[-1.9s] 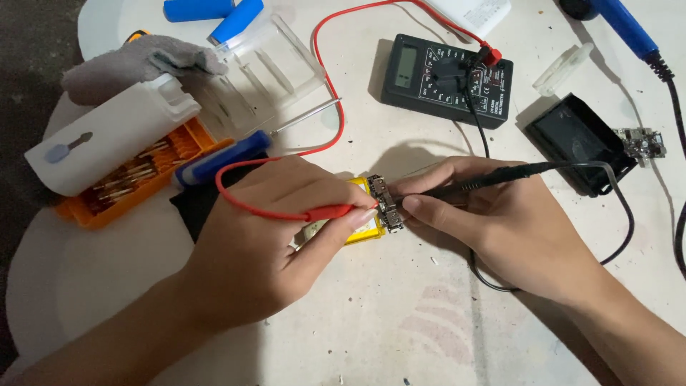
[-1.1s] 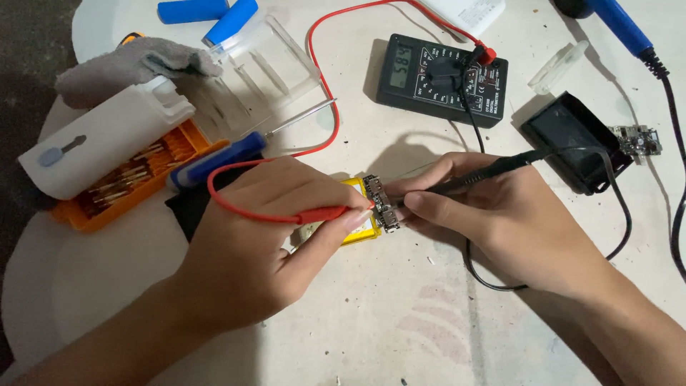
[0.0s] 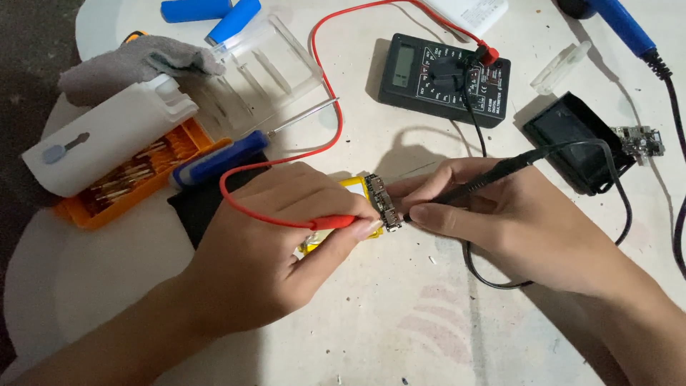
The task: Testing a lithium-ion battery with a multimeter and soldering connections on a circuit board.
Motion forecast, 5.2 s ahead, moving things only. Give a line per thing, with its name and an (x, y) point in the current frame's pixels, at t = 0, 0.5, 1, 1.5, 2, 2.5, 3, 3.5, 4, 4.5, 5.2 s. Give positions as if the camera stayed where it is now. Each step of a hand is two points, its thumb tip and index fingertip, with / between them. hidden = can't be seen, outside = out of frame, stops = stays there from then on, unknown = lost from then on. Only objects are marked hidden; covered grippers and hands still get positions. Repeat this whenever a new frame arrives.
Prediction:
black multimeter probe: (469, 188) (469, 182) (468, 177) (463, 177) stops
right hand: (409, 216)/(401, 220) (410, 207)/(411, 214) (410, 190)/(404, 199) (407, 191)/(397, 192) (409, 194)/(401, 198) stops

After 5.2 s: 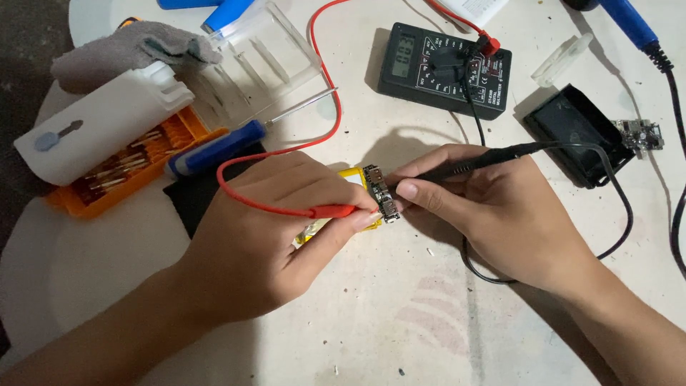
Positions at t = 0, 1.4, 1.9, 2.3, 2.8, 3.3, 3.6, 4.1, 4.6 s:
red multimeter probe: (336, 211) (280, 145) (297, 148) (299, 149) (319, 166) (322, 166) (323, 167) (329, 171) (328, 172)
black multimeter probe: (463, 166) (534, 120) (482, 136) (467, 149) (464, 148) stops
left hand: (371, 213)/(368, 212) (330, 177)/(326, 164) (336, 174)/(339, 169) (315, 151)/(342, 128) (335, 170)/(356, 167) (333, 172)/(358, 161) (336, 173)/(360, 160) (344, 174)/(366, 159) (341, 176)/(364, 161)
right hand: (405, 188)/(397, 188) (481, 102)/(442, 97) (440, 136)/(419, 136) (429, 156)/(402, 166) (423, 158)/(407, 164) (421, 166)/(405, 160) stops

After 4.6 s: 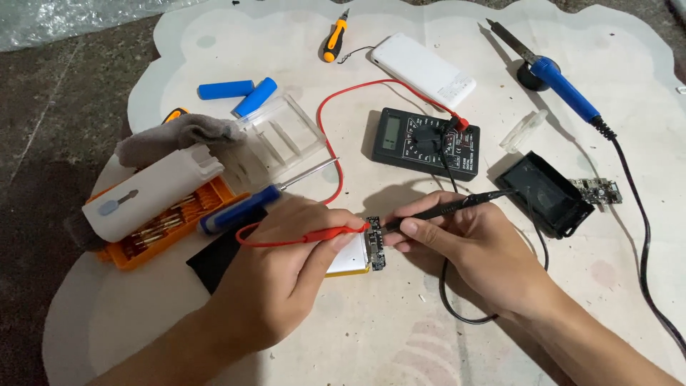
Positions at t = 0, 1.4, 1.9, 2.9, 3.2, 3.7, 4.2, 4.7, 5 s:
left hand: (341, 236)/(359, 223) (341, 243)/(354, 230) (342, 247)/(353, 240) stops

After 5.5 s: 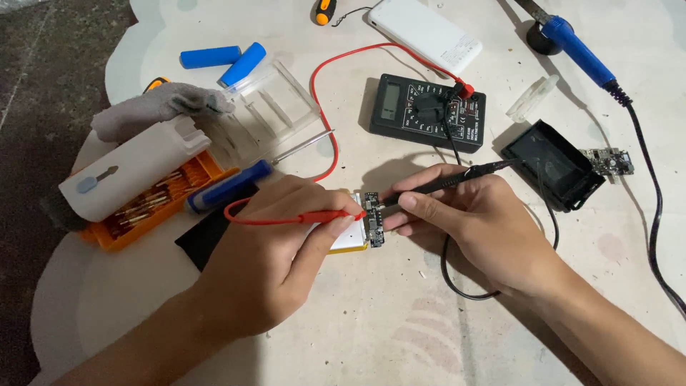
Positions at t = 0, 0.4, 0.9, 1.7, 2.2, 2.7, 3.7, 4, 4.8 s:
red multimeter probe: (326, 216) (325, 217) (328, 221) (329, 229) (328, 228) (330, 230) (332, 231) (333, 231) (300, 181)
left hand: (341, 220)/(350, 212) (340, 221)/(350, 214) (342, 221)/(355, 208) (346, 231)/(357, 214) (344, 230)/(358, 212) (347, 233)/(358, 214) (349, 236)/(357, 217) (349, 237)/(360, 216) (329, 191)/(347, 212)
right hand: (407, 195)/(395, 193) (406, 195)/(394, 194) (407, 196)/(393, 195) (410, 197)/(395, 195) (410, 197)/(396, 193) (409, 197)/(395, 192) (404, 202)/(392, 203) (402, 202)/(393, 203) (410, 222)/(380, 201)

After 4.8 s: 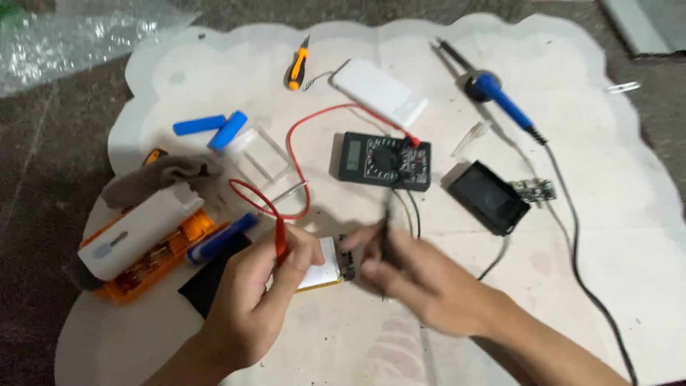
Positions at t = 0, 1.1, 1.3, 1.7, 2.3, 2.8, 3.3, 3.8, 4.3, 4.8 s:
red multimeter probe: (281, 242) (26, 106) (109, 147) (154, 178) (167, 177) (192, 195) (271, 224) (285, 248) (219, 195) (216, 188)
black multimeter probe: (386, 236) (100, 143) (158, 190) (165, 244) hidden hidden hidden hidden hidden hidden
yellow-edged lithium battery with circuit board: (323, 263) (323, 263) (323, 263) (323, 263) (307, 262) (305, 261) (308, 265) (312, 263) (301, 265) (355, 241)
left hand: (303, 250)/(319, 261) (93, 89)/(100, 124) (144, 128)/(127, 164) (206, 193)/(199, 214) (192, 194)/(209, 181) (220, 182)/(226, 124) (275, 226)/(293, 202) (315, 265)/(309, 241) (253, 185)/(277, 197) (245, 176)/(265, 169)
right hand: (366, 266)/(345, 248) (409, 179)/(403, 183) (397, 214)/(397, 221) (341, 287)/(332, 232) (342, 269)/(334, 234) (338, 250)/(330, 234) (340, 251)/(331, 239) (348, 245)/(334, 232) (296, 316)/(290, 237) (354, 269)/(342, 195)

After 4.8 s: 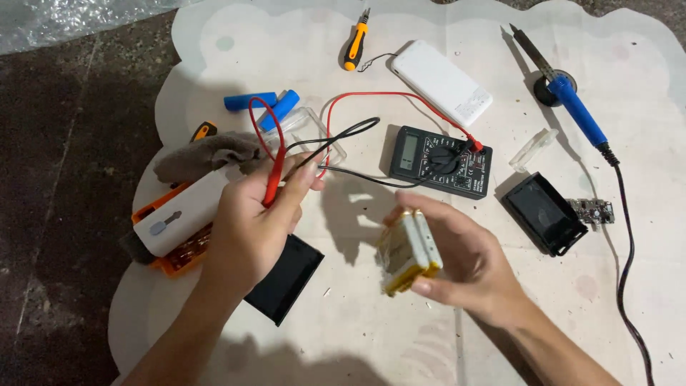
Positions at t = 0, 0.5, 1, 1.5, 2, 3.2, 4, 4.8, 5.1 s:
red multimeter probe: (273, 182) (292, 197) (368, 247) (256, 204) (319, 218) (331, 238) (331, 241) stops
black multimeter probe: hidden hidden (375, 300) (540, 178) (437, 241) (426, 277) (426, 276) (431, 258) (432, 252)
left hand: (305, 173)/(322, 165) (325, 199)/(343, 182) (385, 261)/(407, 183) (228, 144)/(275, 198) (351, 231)/(348, 236) (360, 242)/(354, 253) stops
right hand: (411, 285)/(404, 205) (413, 280)/(399, 218) (385, 284)/(377, 266) (520, 187)/(531, 180) (414, 249)/(424, 243) (406, 271)/(431, 276) (405, 270)/(429, 277) (409, 263)/(420, 258) (410, 260)/(418, 249)

